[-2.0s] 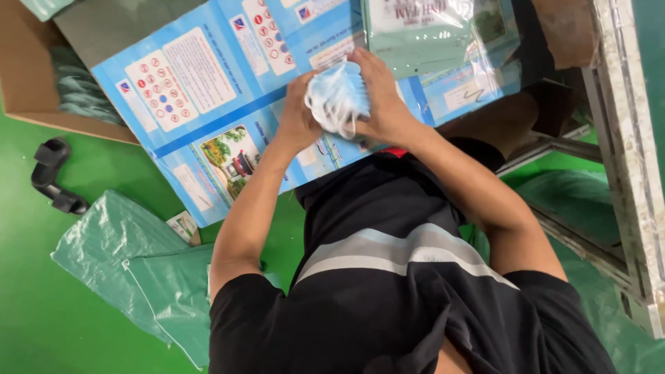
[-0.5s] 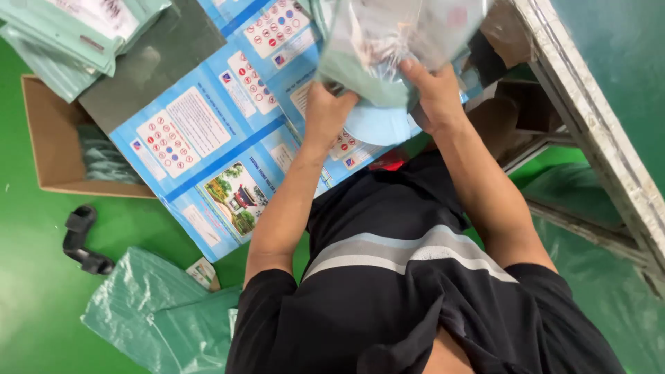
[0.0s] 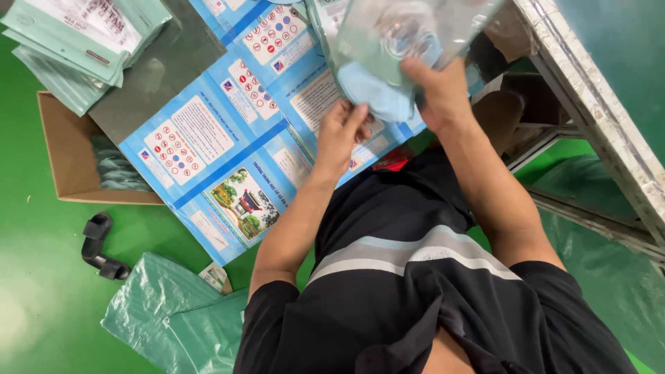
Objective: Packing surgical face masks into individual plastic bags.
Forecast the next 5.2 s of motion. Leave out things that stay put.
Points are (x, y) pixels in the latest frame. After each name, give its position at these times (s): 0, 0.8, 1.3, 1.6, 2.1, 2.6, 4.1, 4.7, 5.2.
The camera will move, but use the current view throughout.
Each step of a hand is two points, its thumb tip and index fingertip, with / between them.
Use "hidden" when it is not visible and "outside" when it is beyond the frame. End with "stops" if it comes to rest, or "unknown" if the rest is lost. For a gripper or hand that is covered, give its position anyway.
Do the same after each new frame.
green and clear printed plastic bag: (405, 44) (414, 96) (431, 136) (437, 134) (502, 156) hidden hidden hidden hidden
left hand: (364, 106)/(365, 106) (391, 123)/(398, 109) (416, 125)/(413, 118) (418, 125)/(422, 113) (455, 139)/(468, 132) (465, 140)/(466, 130) (447, 112)/(448, 99) outside outside
right hand: (401, 65)/(404, 39) (431, 109)/(455, 85) (443, 119)/(450, 117) (456, 126)/(454, 115) (538, 145)/(545, 144) outside (543, 87)/(555, 79) (555, 82)/(569, 66) (508, 195)/(515, 185)

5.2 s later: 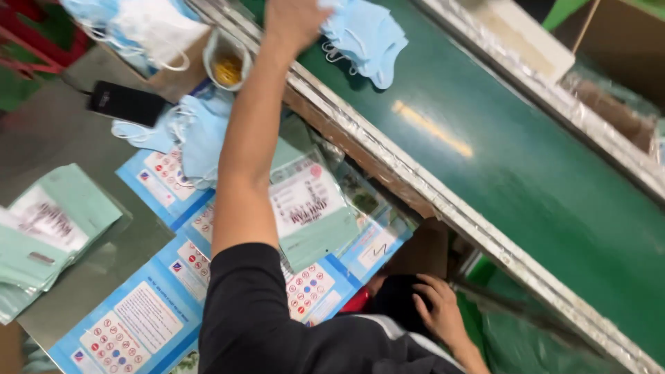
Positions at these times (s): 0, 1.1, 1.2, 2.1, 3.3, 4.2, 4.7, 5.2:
stack of blue face masks: (364, 37) (467, 117) (468, 104) (459, 105) (315, 244) (246, 245) (286, 243) (303, 242)
green and clear printed plastic bag: (306, 199) (306, 199) (306, 199) (306, 199) (306, 199) (268, 235) (239, 254) (268, 240)
left hand: (329, 13)/(320, 9) (441, 120)/(454, 98) (434, 109)/(446, 85) (448, 133)/(440, 88) (301, 268)/(264, 243) (228, 264)/(239, 249) (271, 247)/(276, 239) (286, 249)/(283, 240)
right hand: (422, 295)/(424, 285) (488, 96)/(484, 91) (529, 95)/(520, 82) (441, 140)/(490, 80) (323, 258)/(318, 246) (314, 209)/(310, 210) (290, 204)/(294, 208) (321, 228)/(325, 199)

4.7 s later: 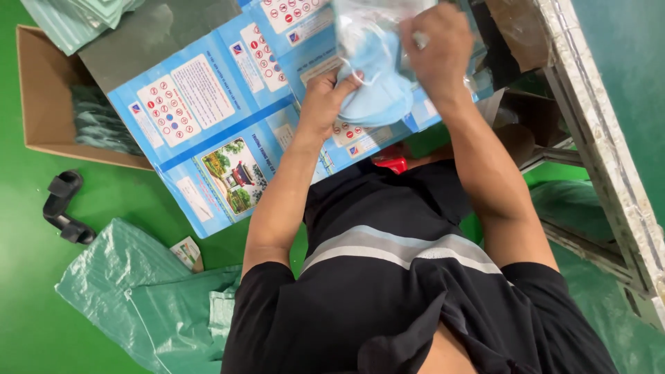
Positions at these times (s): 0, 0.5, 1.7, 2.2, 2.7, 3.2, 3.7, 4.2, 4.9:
stack of blue face masks: (374, 81) (396, 84) (466, 56) hidden hidden hidden hidden hidden hidden
green and clear printed plastic bag: (384, 23) (418, 18) (479, 46) (441, 104) (451, 133) (456, 147) (469, 153) (470, 159) hidden
left hand: (359, 77)/(362, 73) (375, 86)/(371, 76) (375, 47)/(401, 50) (401, 91)/(404, 79) (440, 132)/(451, 128) (443, 135)/(454, 131) (442, 133)/(457, 130) (431, 142)/(447, 125) (336, 186)/(334, 182)
right hand: (405, 27)/(410, 31) (430, 70)/(442, 41) (424, 95)/(431, 69) (439, 140)/(461, 110) (461, 144)/(466, 135) (474, 145)/(480, 138) (493, 146)/(500, 142) (520, 170)/(528, 160) (388, 206)/(390, 192)

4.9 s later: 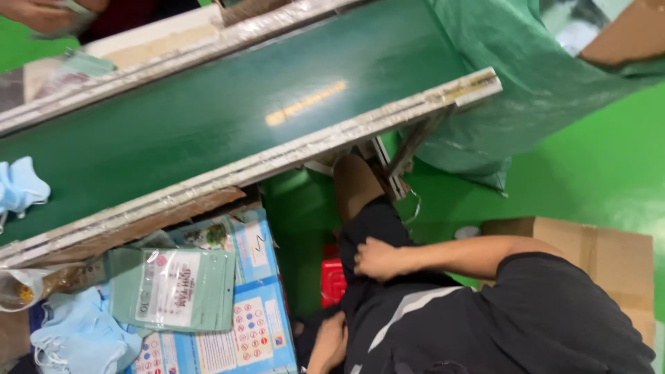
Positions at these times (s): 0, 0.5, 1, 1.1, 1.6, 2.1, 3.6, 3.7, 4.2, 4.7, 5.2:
stack of blue face masks: (19, 187) (83, 150) (134, 121) (143, 116) (241, 117) (192, 115) (201, 313) (215, 324) (208, 364) (181, 359) (201, 336)
green and clear printed plastic bag: (171, 289) (171, 289) (171, 289) (171, 289) (171, 289) (171, 289) (171, 289) (171, 289) (171, 289) (162, 323) (119, 370)
left hand: (346, 323)/(344, 321) (258, 259)/(253, 254) unknown
right hand: (376, 279)/(364, 272) (355, 202)/(348, 202) (317, 140)/(319, 127) (316, 134)/(318, 120) (244, 99)/(254, 83) unknown

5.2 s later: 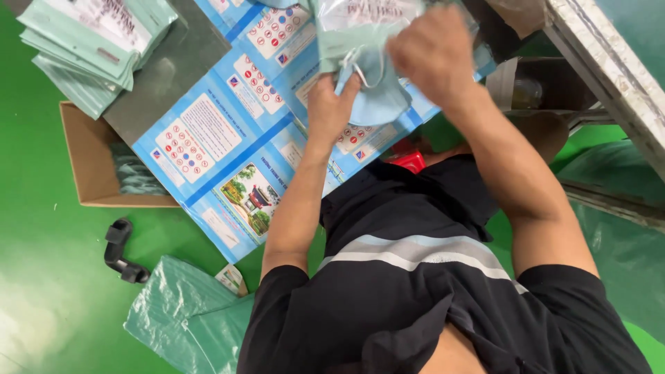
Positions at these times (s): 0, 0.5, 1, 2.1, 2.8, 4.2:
stack of blue face masks: (372, 85) (408, 96) (447, 51) hidden hidden hidden
green and clear printed plastic bag: (369, 23) (428, 33) (452, 48) (433, 136) (469, 136) hidden
left hand: (356, 78)/(354, 73) (383, 96)/(377, 74) (369, 78)/(387, 72) (423, 132)/(429, 122) (424, 128)/(437, 120) (519, 328)/(610, 360)
right hand: (403, 42)/(405, 40) (416, 82)/(417, 60) (420, 95)/(423, 72) (444, 129)/(445, 121) (505, 125)/(503, 116) outside

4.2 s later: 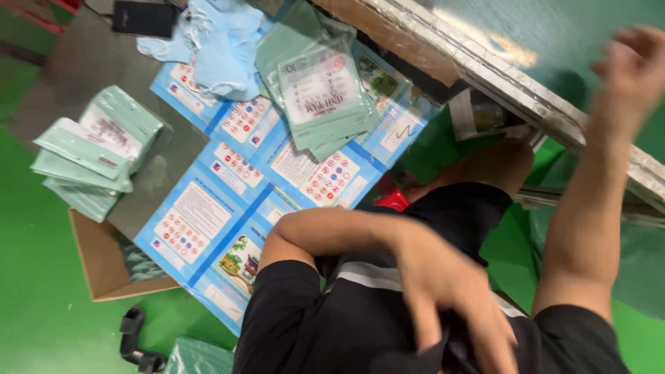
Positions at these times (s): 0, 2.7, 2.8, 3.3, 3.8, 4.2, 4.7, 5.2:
stack of blue face masks: hidden outside outside outside outside outside outside (359, 2)
left hand: (416, 357)/(502, 371) (468, 6)/outside (463, 7)/outside (448, 12)/outside outside outside outside outside

